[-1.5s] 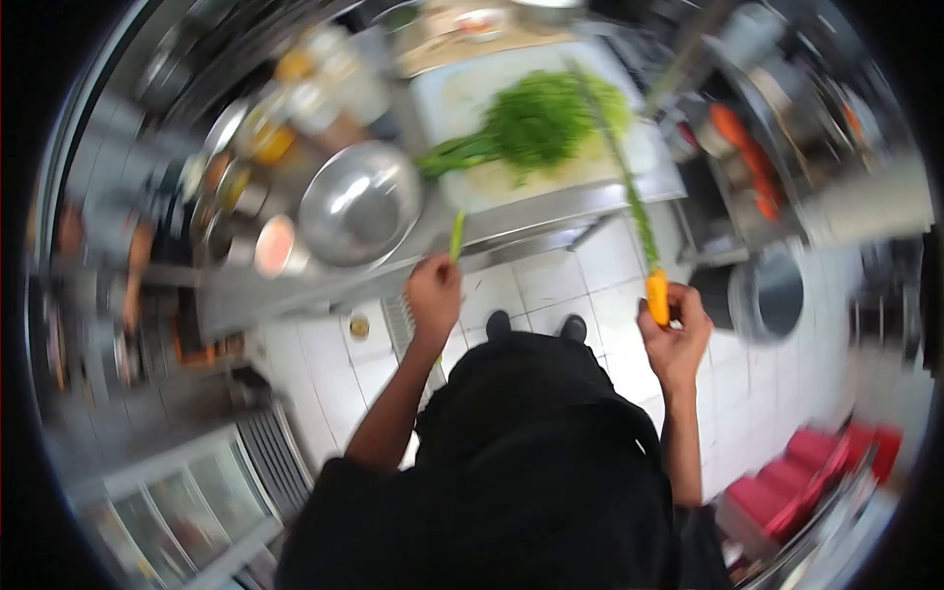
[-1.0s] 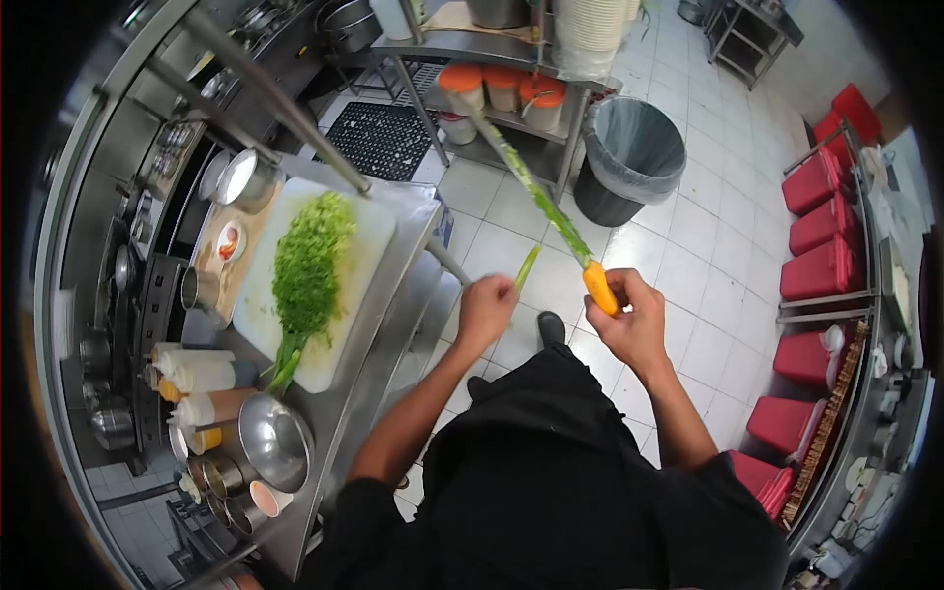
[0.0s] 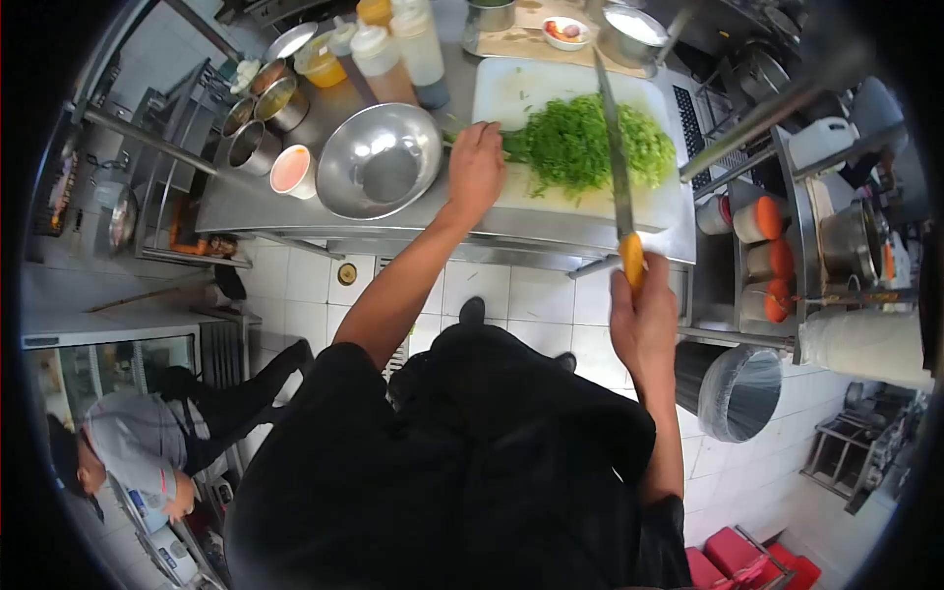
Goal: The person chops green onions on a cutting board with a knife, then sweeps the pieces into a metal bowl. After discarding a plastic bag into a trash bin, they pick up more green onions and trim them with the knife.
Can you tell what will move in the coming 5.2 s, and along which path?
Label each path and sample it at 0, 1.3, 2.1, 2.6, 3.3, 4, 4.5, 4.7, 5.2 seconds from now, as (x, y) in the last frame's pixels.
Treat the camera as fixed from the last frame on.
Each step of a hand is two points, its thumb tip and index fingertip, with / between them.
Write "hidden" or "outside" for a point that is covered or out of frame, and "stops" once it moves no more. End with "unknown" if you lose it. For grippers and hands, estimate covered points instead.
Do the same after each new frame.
large knife with yellow handle: (619, 174) (512, 136) (515, 132) (513, 145) (512, 134) (505, 129) (531, 142) (545, 143) (530, 147)
bunch of green onion stalks: (501, 143) (496, 151) (495, 149) (495, 150) (499, 145) (495, 143) (493, 148) (484, 145) (481, 147)
left hand: (499, 141)/(500, 128) (506, 137)/(504, 134) (505, 134)/(502, 133) (500, 131)/(497, 125) (501, 129)/(497, 128) (498, 123)/(495, 124) (496, 135)/(496, 129) (521, 137)/(519, 133) (520, 136)/(519, 133)
right hand: (623, 277)/(641, 252) (516, 170)/(530, 135) (518, 167)/(528, 127) (514, 184)/(530, 144) (515, 162)/(532, 126) (507, 155)/(525, 120) (531, 182)/(545, 143) (551, 179)/(558, 138) (532, 189)/(546, 144)

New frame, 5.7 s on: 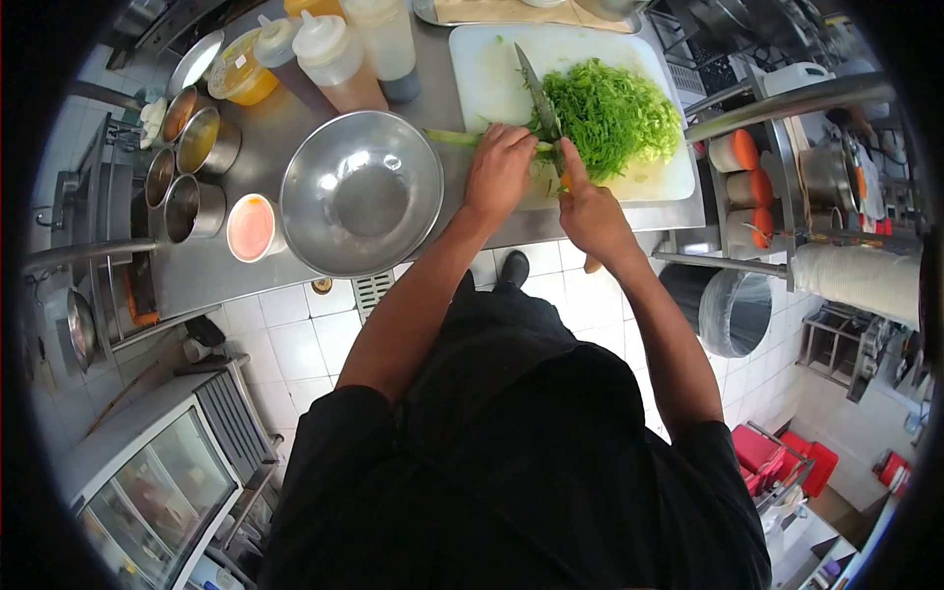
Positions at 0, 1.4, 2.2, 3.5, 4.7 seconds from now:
large knife with yellow handle: (555, 145) (541, 140) (538, 144) (531, 129) (522, 126)
left hand: (532, 154)/(534, 139) (522, 141)/(526, 140) (517, 137)/(519, 134) (514, 149)/(516, 142) (503, 144)/(510, 139)
right hand: (566, 198)/(571, 140) (551, 192)/(553, 133) (552, 198)/(557, 139) (542, 172)/(548, 115) (536, 172)/(540, 115)

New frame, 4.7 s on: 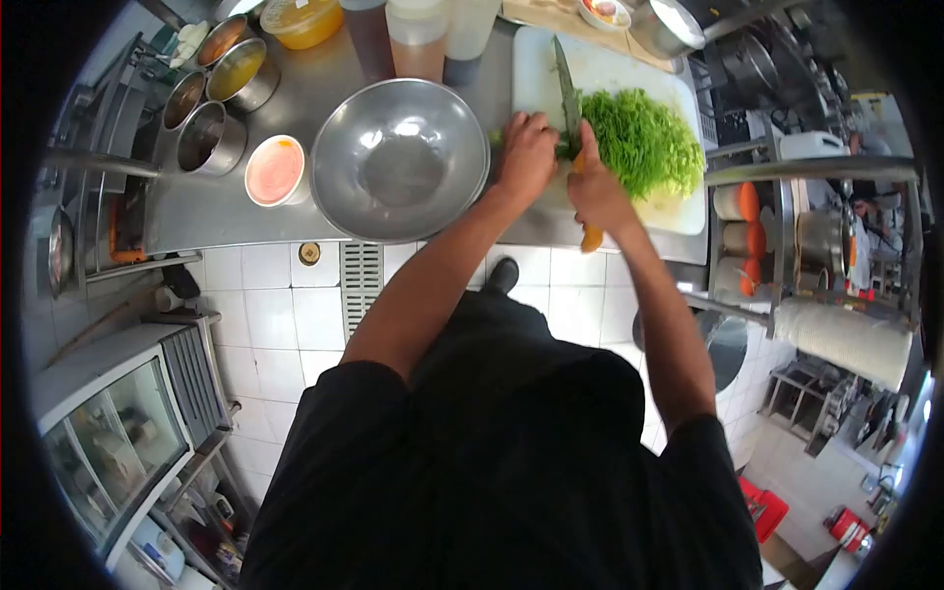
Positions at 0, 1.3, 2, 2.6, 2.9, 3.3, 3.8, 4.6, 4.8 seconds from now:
large knife with yellow handle: (574, 134) (607, 135) (758, 350) (766, 396) (745, 318) (600, 183) (583, 167) (566, 133) (566, 135)
left hand: (547, 147)/(556, 144) (553, 175)/(551, 169) (677, 358)/(673, 355) (713, 378)/(711, 375) (628, 240)/(632, 226) (545, 155)/(551, 138) (542, 148)/(547, 144) stops
right hand: (579, 180)/(590, 128) (606, 179)/(620, 128) (729, 413)/(760, 387) (732, 441)/(742, 430) (725, 378)/(733, 362) (602, 225)/(612, 225) (586, 205)/(598, 207) (569, 165)/(584, 165) (567, 173)/(581, 171)

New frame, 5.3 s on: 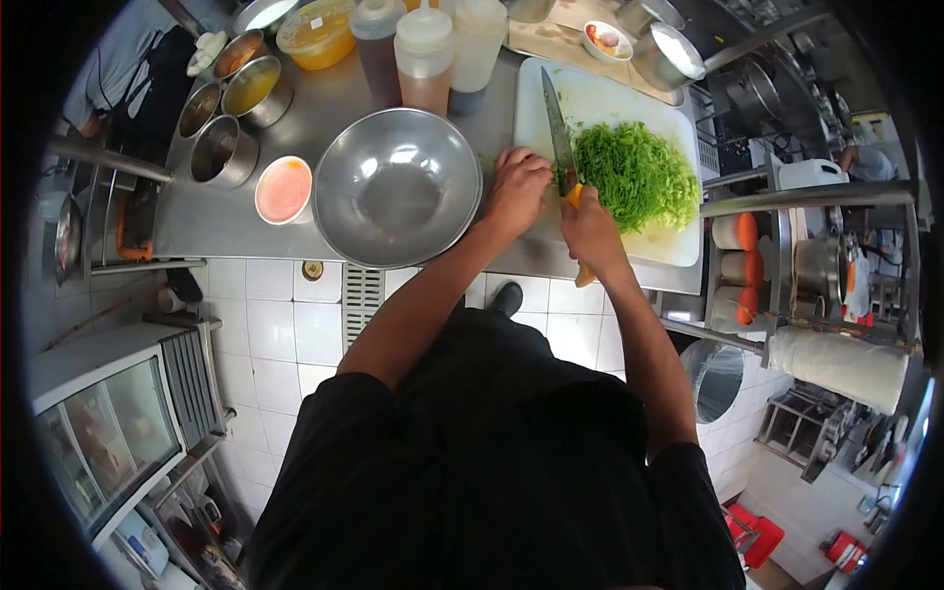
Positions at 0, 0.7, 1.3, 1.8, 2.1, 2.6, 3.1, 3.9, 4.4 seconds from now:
large knife with yellow handle: (568, 170) (578, 185) (580, 183) (581, 179) (575, 181) (572, 178) (577, 174) (565, 179) (587, 177)
left hand: (537, 186)/(546, 182) (556, 194)/(563, 188) (552, 196)/(559, 194) (551, 189)/(559, 188) (552, 182)/(558, 176) (545, 185)/(557, 180) stops
right hand: (567, 205)/(579, 205) (575, 221)/(587, 221) (576, 221)/(588, 220) (584, 214)/(593, 217) (573, 221)/(586, 218) (569, 211)/(582, 210) (581, 206)/(588, 210) (568, 218)/(575, 218) (586, 213)/(593, 215)

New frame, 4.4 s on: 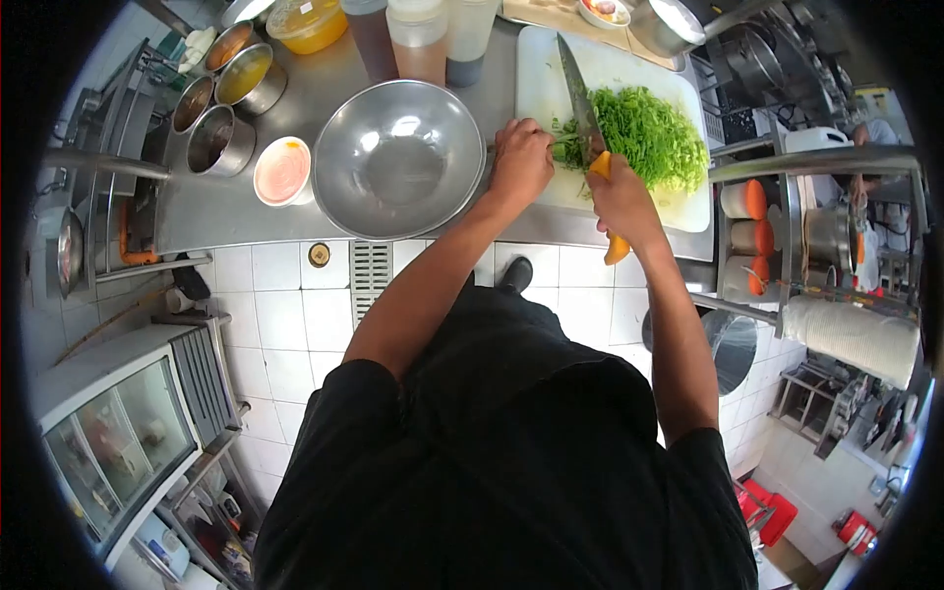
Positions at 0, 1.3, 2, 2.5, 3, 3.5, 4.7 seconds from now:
large knife with yellow handle: (593, 139) (746, 338) (750, 442) (765, 422) (682, 228) (595, 151) (575, 141)
bunch of green onion stalks: (528, 145) (538, 152) (538, 152) (538, 152) (526, 150) (521, 148) (547, 151)
left hand: (546, 148)/(551, 143) (622, 181)/(622, 175) (741, 386)/(739, 387) (713, 385)/(708, 383) (566, 195)/(568, 189) (550, 153)/(550, 150) (532, 154)/(537, 147)
right hand: (595, 175)/(601, 178) (728, 376)/(725, 377) (729, 464)/(727, 464) (745, 445)/(743, 439) (679, 279)/(676, 280) (596, 181)/(604, 194) (573, 175)/(586, 180)

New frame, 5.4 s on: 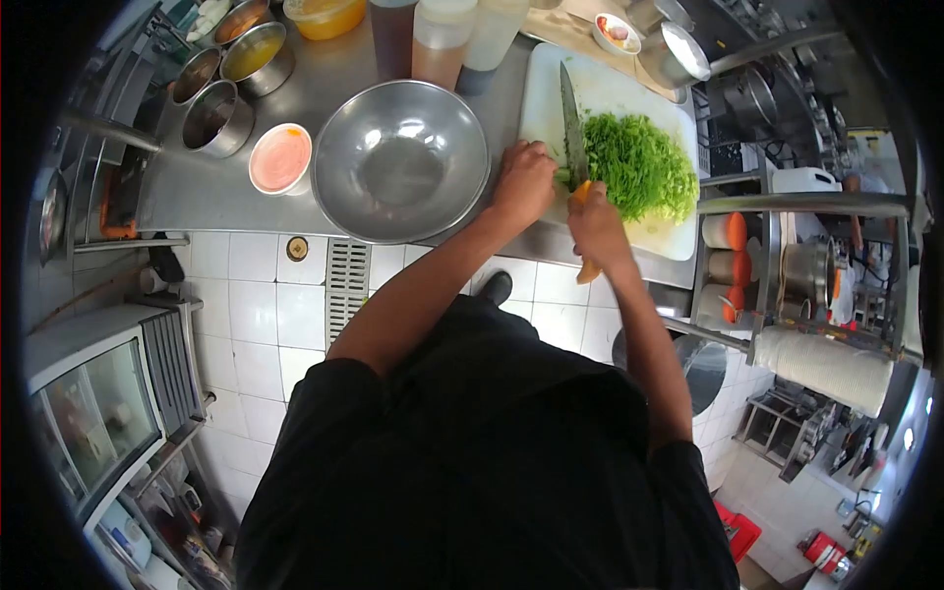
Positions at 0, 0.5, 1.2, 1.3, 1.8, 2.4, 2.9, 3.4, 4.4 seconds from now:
large knife with yellow handle: (577, 164) (569, 162) (563, 162) (563, 158) (564, 158) (558, 156) (603, 161) (678, 241) (715, 429)
left hand: (546, 174)/(547, 173) (543, 176)/(548, 172) (535, 182)/(541, 178) (533, 178)/(540, 174) (536, 176)/(539, 168) (531, 174)/(542, 155) (534, 176)/(540, 151) (548, 168)/(550, 162) (709, 411)/(727, 411)
right hand: (574, 199)/(585, 201) (569, 199)/(579, 198) (562, 197)/(571, 198) (565, 190)/(575, 189) (566, 192)/(576, 192) (562, 199)/(568, 200) (599, 206)/(610, 205) (659, 292)/(661, 298) (698, 453)/(702, 454)

